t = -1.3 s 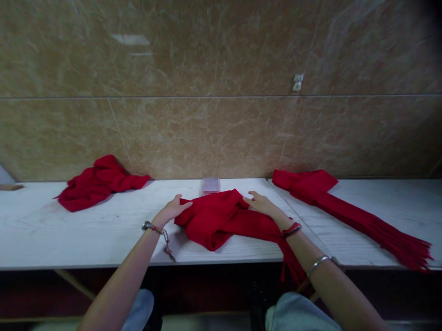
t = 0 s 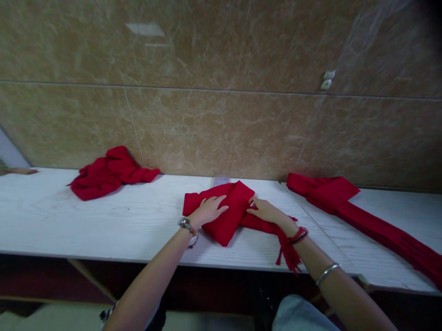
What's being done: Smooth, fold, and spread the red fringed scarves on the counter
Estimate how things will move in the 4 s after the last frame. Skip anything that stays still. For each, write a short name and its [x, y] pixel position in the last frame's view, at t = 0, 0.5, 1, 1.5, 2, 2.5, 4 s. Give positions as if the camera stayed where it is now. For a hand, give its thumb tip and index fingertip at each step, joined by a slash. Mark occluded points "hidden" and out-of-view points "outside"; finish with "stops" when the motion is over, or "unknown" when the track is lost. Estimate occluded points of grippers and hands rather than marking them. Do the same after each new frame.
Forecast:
red fringed scarf: [230, 213] [232, 222] [232, 217] [234, 218] [237, 219] [235, 220] [239, 220]
left hand: [227, 207]/[226, 197] [233, 207]/[230, 203] [231, 203]/[228, 193] [233, 204]/[234, 197] [239, 208]/[237, 202] [239, 209]/[241, 210] unknown
right hand: [248, 211]/[246, 206] [254, 203]/[257, 200] [247, 184]/[245, 180] [250, 206]/[248, 201] [257, 226]/[258, 227] [247, 239]/[240, 231] [256, 253]/[240, 249]

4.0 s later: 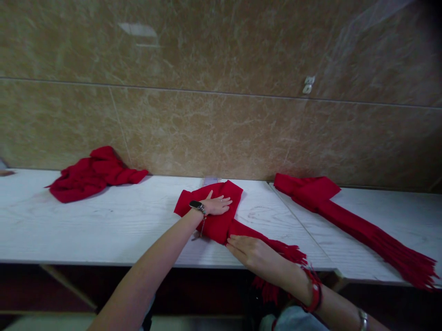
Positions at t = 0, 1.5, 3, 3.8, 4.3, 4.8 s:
red fringed scarf: [224, 220] [219, 218] [210, 227] [209, 229] [212, 228] [216, 231]

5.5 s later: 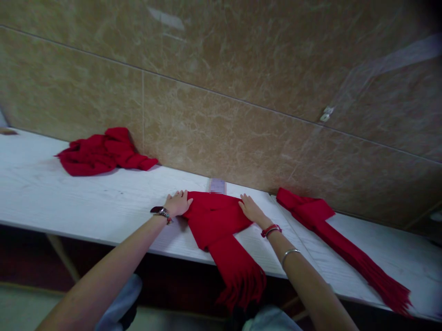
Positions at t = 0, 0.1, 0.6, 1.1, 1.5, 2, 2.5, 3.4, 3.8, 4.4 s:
red fringed scarf: [217, 229] [217, 228] [213, 212] [215, 208] [221, 210] [222, 209] [219, 213] [201, 210] stops
left hand: [191, 199]/[187, 192] [192, 198]/[188, 193] [187, 184]/[186, 183] [203, 197]/[204, 190] [201, 196]/[204, 190] [191, 202]/[204, 186] [204, 226]/[200, 204] [182, 208]/[189, 206] [179, 204]/[187, 203] [180, 204]/[188, 206]
right hand: [240, 203]/[239, 197] [243, 203]/[245, 195] [240, 190]/[238, 189] [227, 206]/[229, 197] [241, 218]/[238, 207] [245, 222]/[240, 203] [236, 238]/[225, 213] [236, 208]/[228, 204] [240, 207]/[234, 205] [232, 207]/[226, 203]

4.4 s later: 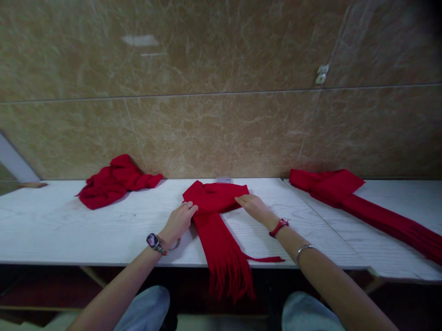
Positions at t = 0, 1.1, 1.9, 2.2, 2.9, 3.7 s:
red fringed scarf: [211, 212] [210, 214] [208, 212] [249, 214] [263, 205] [262, 207]
left hand: [188, 213]/[197, 213] [186, 219]/[193, 219] [191, 209]/[186, 201] [227, 211]/[224, 196] [254, 185]/[253, 182] [244, 177]/[245, 176]
right hand: [242, 203]/[235, 200] [244, 204]/[238, 205] [246, 195]/[246, 181] unknown

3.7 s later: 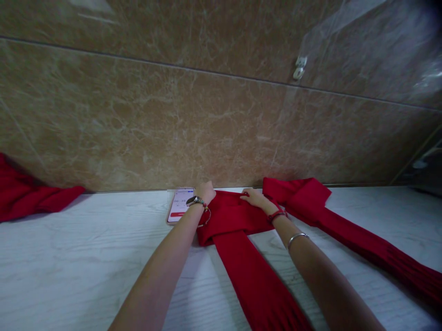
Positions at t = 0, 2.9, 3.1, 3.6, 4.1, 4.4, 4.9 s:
left hand: [210, 191]/[212, 188] [217, 209]/[219, 197] [223, 233]/[232, 219] [230, 263]/[246, 262] [221, 265]/[248, 261] [211, 230]/[215, 214] [213, 240]/[221, 238]
right hand: [242, 198]/[241, 196] [260, 229]/[261, 210] [256, 231]/[255, 215] [255, 218]/[255, 206] unknown

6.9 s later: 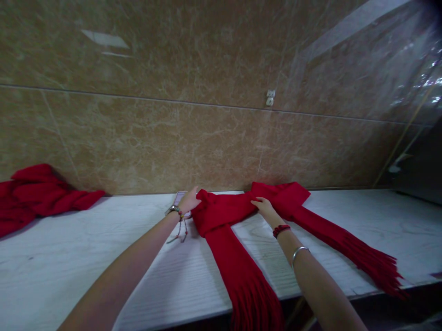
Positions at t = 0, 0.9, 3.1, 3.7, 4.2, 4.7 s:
red fringed scarf: [221, 223] [255, 201] [294, 205] [300, 202] [301, 204] [305, 203]
left hand: [201, 202]/[201, 191] [229, 185]/[231, 182] [274, 200]/[283, 193] [285, 210]/[290, 192] [288, 212]/[294, 197] [301, 215]/[310, 211]
right hand: [249, 200]/[250, 199] [286, 171]/[286, 164] unknown

